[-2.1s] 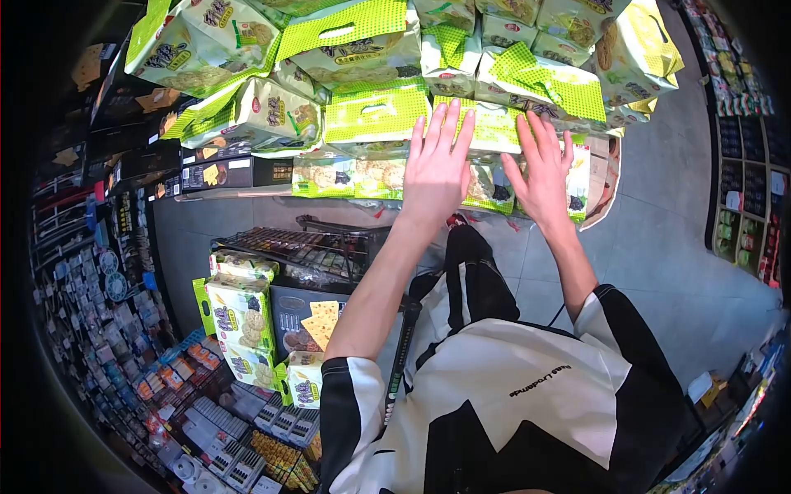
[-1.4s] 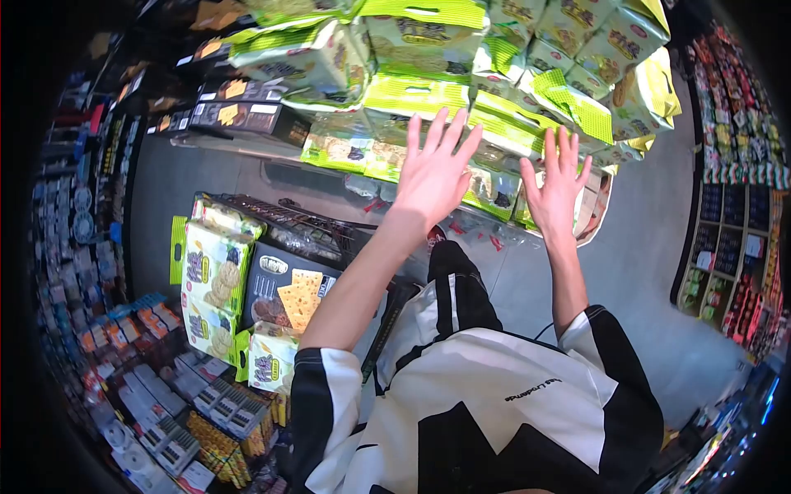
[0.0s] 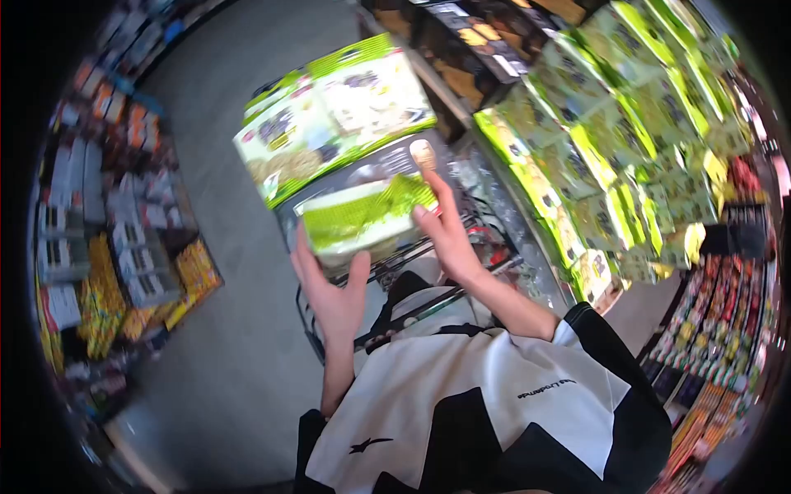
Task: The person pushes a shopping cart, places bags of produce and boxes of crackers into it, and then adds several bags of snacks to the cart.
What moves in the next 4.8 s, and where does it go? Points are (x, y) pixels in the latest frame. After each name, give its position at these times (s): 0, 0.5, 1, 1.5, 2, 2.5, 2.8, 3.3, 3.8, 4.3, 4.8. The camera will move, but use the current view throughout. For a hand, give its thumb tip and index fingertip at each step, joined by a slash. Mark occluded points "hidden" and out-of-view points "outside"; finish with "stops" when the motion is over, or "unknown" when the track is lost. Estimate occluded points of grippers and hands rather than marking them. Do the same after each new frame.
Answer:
green and white cracker bag: (365, 220) (590, 232) (619, 285) (643, 290) (637, 272) (628, 267) stops
green and white cracker bag: (368, 93) (368, 93) (368, 93) (368, 93) (368, 93) (368, 93) (368, 93) (368, 93) (371, 94) (368, 89) (526, 123)
left hand: (349, 259)/(297, 231) (567, 230)/(567, 207) (616, 268)/(616, 260) (644, 277)/(652, 262) (627, 290)/(647, 276) (625, 282)/(641, 265) (572, 246)/(581, 230) (372, 198)/(354, 177) (353, 173)/(331, 156) (343, 164)/(327, 152) (492, 152)/(464, 122)
right hand: (407, 213)/(418, 177) (611, 252)/(623, 236) (628, 304)/(631, 305) (648, 306)/(648, 307) (640, 286)/(637, 289) (650, 287)/(657, 290) (644, 251)/(655, 246) (440, 114)/(444, 97) (386, 84)/(395, 87) (393, 90)/(411, 76) (553, 155)/(563, 130)

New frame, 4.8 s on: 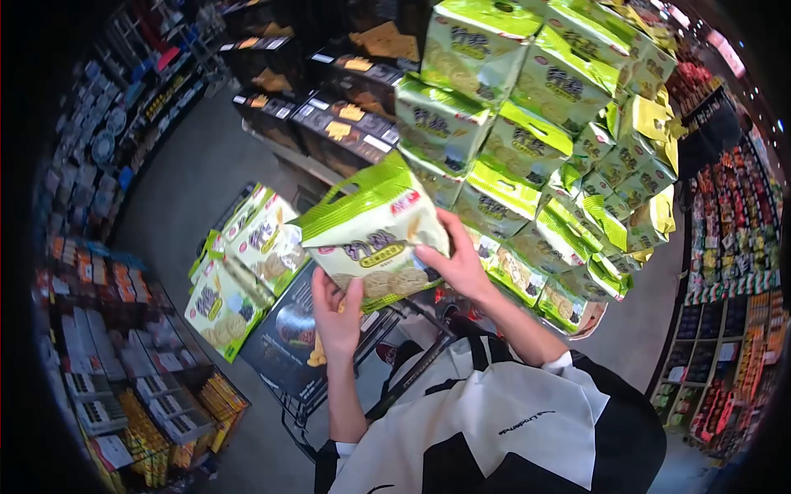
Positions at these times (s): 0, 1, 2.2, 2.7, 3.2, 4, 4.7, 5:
green and white cracker bag: (371, 237) (559, 97) stops
green and white cracker bag: (222, 309) (222, 309) (222, 309) (222, 309) (222, 304) (458, 232) (503, 158) (438, 122)
left hand: (355, 280)/(326, 258) (540, 98)/(516, 65) (451, 195)/(453, 161) (222, 348)/(198, 355) (224, 336)/(216, 331) (429, 251)/(416, 233) (508, 163)/(483, 138) (520, 179)/(523, 144)
right hand: (416, 251)/(427, 209) (584, 135)/(602, 115) (501, 183)/(529, 156) (262, 297)/(259, 276) (244, 304)/(241, 280) (491, 274)/(506, 240) (549, 187)/(569, 167) (561, 186)/(584, 168)

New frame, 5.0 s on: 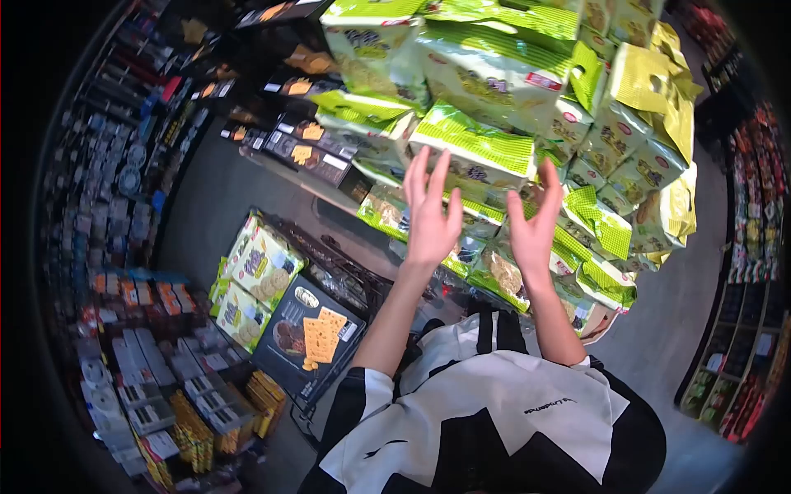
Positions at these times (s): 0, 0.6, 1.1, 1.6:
left hand: (455, 192)/(446, 152) (289, 299)/(282, 287) (260, 291)/(250, 288) (248, 289)/(236, 284)
right hand: (513, 193)/(548, 162) (322, 268)/(316, 239) (274, 258)/(287, 234) (279, 260)/(282, 221)

